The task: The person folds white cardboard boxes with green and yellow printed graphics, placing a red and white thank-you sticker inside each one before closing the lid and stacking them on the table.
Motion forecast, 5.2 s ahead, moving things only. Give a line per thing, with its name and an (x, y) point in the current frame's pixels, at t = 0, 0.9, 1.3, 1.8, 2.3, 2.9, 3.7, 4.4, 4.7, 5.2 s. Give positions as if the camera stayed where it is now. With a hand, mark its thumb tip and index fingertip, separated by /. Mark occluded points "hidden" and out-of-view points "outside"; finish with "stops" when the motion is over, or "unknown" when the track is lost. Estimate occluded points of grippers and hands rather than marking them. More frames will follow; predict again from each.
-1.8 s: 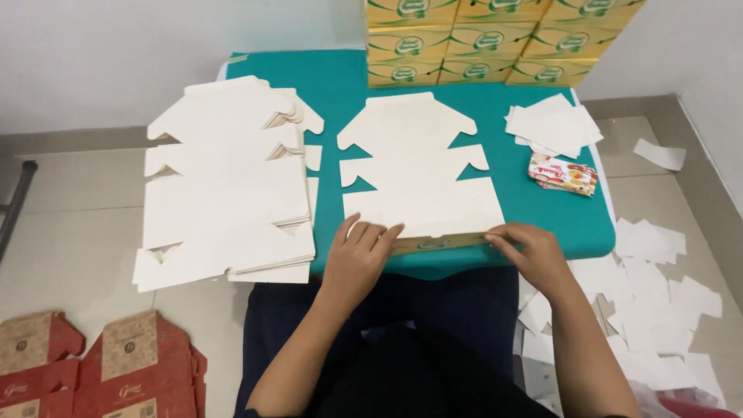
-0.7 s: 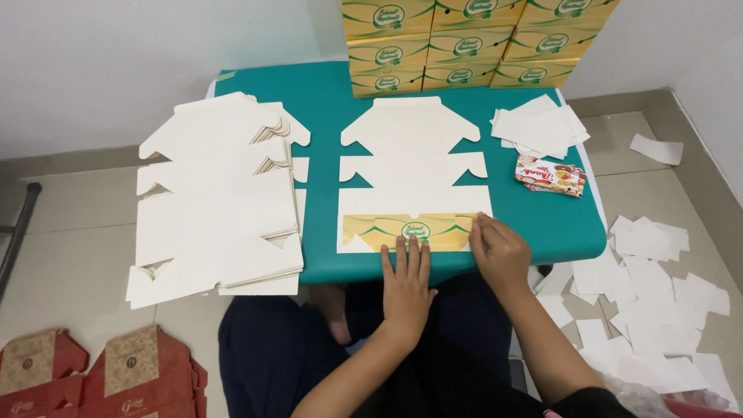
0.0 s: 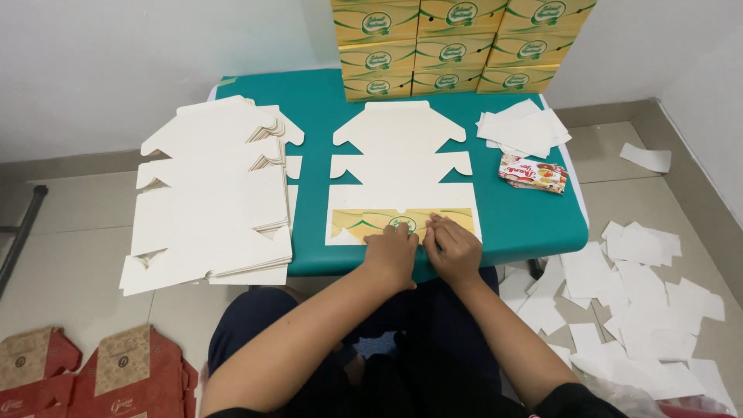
white cardboard box blank with yellow and green print: (402, 176) (398, 181) (402, 180) (400, 179) (401, 172) (401, 174) (392, 187) stops
left hand: (413, 285)/(406, 239) (421, 253)/(414, 222) (415, 250)/(404, 239) (417, 271)/(400, 218) (414, 272)/(397, 214) (385, 273)/(369, 220) (360, 259)/(347, 234) (401, 279)/(378, 235) stops
right hand: (428, 224)/(428, 230) (424, 226)/(434, 237) (432, 223)/(435, 235) (430, 228)/(431, 238) (402, 247)/(401, 221) (418, 248)/(413, 227) (412, 171)/(405, 166) (397, 227)/(398, 211) (392, 225)/(398, 210) (386, 228)/(397, 211)

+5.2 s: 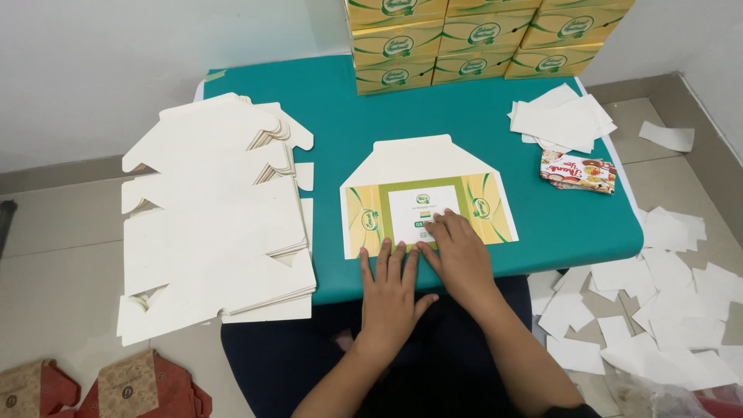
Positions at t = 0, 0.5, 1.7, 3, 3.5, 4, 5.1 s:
white cardboard box blank with yellow and green print: (424, 199) (424, 198) (422, 197) (426, 185) (422, 184) (424, 183) (439, 184)
left hand: (438, 297)/(413, 249) (437, 295)/(411, 249) (389, 248)/(342, 217) (449, 301)/(432, 246) (451, 288)/(433, 243) (428, 281)/(410, 245) (422, 289)/(386, 246)
right hand: (419, 244)/(430, 224) (420, 245)/(427, 224) (463, 246)/(489, 202) (443, 247)/(443, 233) (459, 238)/(459, 234) (445, 248)/(443, 243) (530, 179)/(543, 156)

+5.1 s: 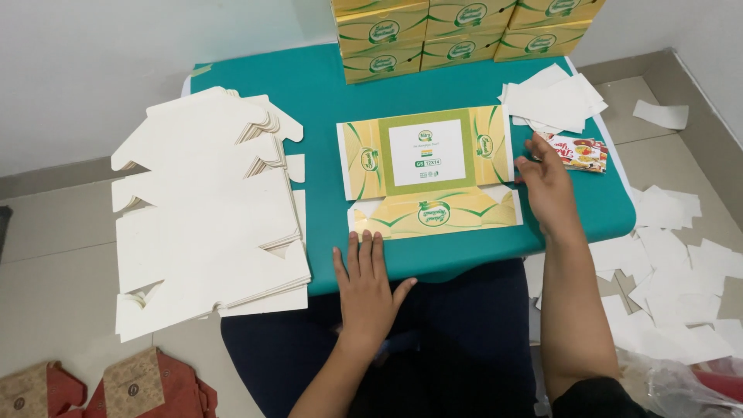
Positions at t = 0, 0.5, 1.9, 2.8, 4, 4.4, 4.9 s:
white cardboard box blank with yellow and green print: (430, 171) (439, 164) (402, 189) (399, 196) (396, 194) (397, 195) (400, 188)
left hand: (418, 278)/(379, 236) (414, 278)/(376, 232) (297, 274)/(302, 237) (300, 241)/(276, 221) (327, 278)/(323, 242) (324, 282)/(329, 243) (343, 266)/(321, 245)
right hand: (521, 161)/(534, 138) (522, 166)/(518, 159) (431, 242)/(451, 210) (388, 296)/(388, 255) (330, 274)/(331, 242) (357, 290)/(343, 248) (393, 230)/(398, 204)

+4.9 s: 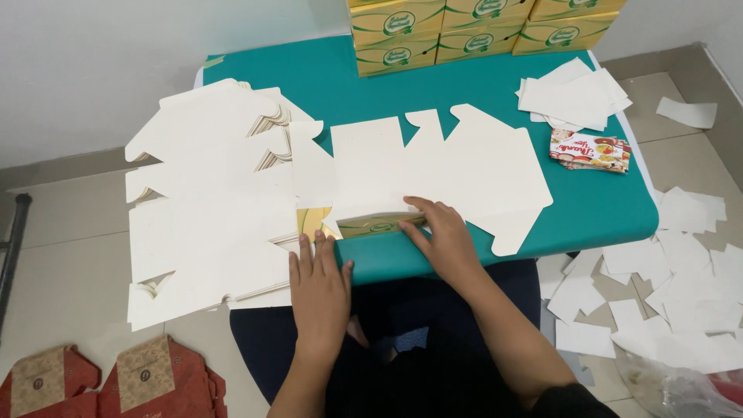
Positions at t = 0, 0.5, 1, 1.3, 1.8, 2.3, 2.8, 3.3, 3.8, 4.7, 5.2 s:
left hand: (351, 262)/(328, 240) (365, 261)/(341, 235) (368, 264)/(341, 237) (369, 264)/(338, 237) (371, 264)/(336, 238) (374, 266)/(337, 236) (430, 272)/(407, 216) (430, 274)/(416, 222) (430, 274)/(421, 221) (436, 278)/(422, 222) (435, 277)/(423, 221)
right hand: (402, 226)/(408, 200) (383, 244)/(373, 220) (408, 249)/(399, 230) (393, 263)/(396, 232) (395, 268)/(406, 226) (395, 274)/(404, 231) (426, 275)/(420, 231) (455, 252)/(449, 230) (448, 211)/(451, 191) (454, 213)/(443, 210) (459, 215)/(444, 208)

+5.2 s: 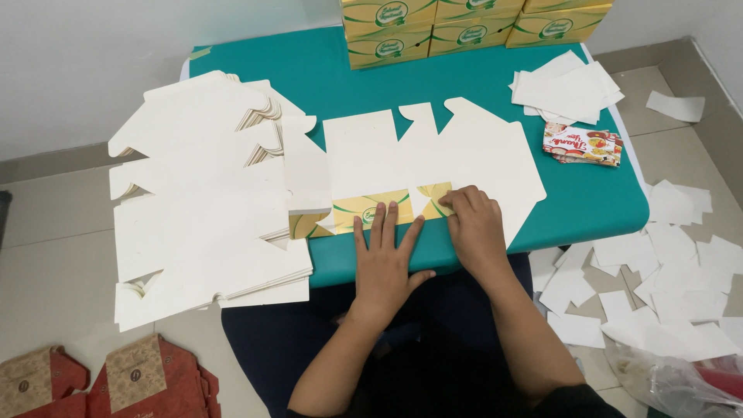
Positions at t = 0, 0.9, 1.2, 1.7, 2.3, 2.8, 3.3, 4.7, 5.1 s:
white cardboard box blank with yellow and green print: (405, 173) (407, 173) (406, 173) (407, 171) (408, 171) (407, 171) (406, 172) (400, 193) (407, 201)
left hand: (435, 274)/(422, 217) (434, 274)/(421, 217) (434, 274)/(421, 216) (434, 274)/(421, 215) (438, 274)/(423, 217) (487, 269)/(487, 210) (495, 265)/(484, 205) (464, 279)/(469, 268) (409, 295)/(420, 292)
right hand: (458, 211)/(443, 205) (496, 190)/(501, 174) (489, 193)/(491, 181) (480, 205)/(490, 186) (466, 204)/(491, 186) (491, 223)/(498, 189) (500, 209)/(520, 185) (545, 246)/(525, 215) (513, 261)/(503, 247)

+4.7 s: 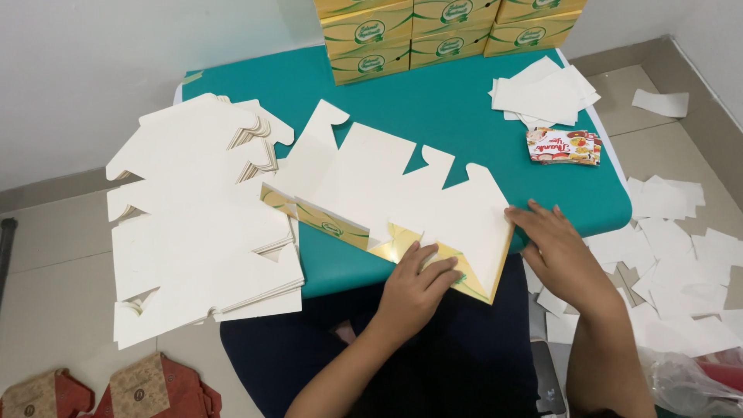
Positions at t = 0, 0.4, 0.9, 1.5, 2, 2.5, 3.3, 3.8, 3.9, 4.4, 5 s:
white cardboard box blank with yellow and green print: (387, 201) (393, 208) (395, 196) (402, 203) (407, 203) (404, 203) (399, 205) stops
left hand: (451, 282)/(456, 272) (397, 300)/(408, 296) (279, 254)/(239, 234) (326, 275)/(290, 249) (338, 275)/(305, 250) (353, 277)/(318, 249) (398, 288)/(347, 228) (398, 287)/(361, 232) (398, 287)/(360, 232) (394, 281)/(361, 230) (391, 285)/(361, 232)
right hand: (530, 246)/(509, 217) (499, 262)/(489, 250) (364, 293)/(354, 279) (318, 236)/(319, 216) (351, 282)/(347, 248) (374, 288)/(356, 249) (368, 240)/(368, 231) (365, 238)/(359, 221) (363, 238)/(360, 225) (367, 270)/(370, 241) (370, 275)/(371, 240)

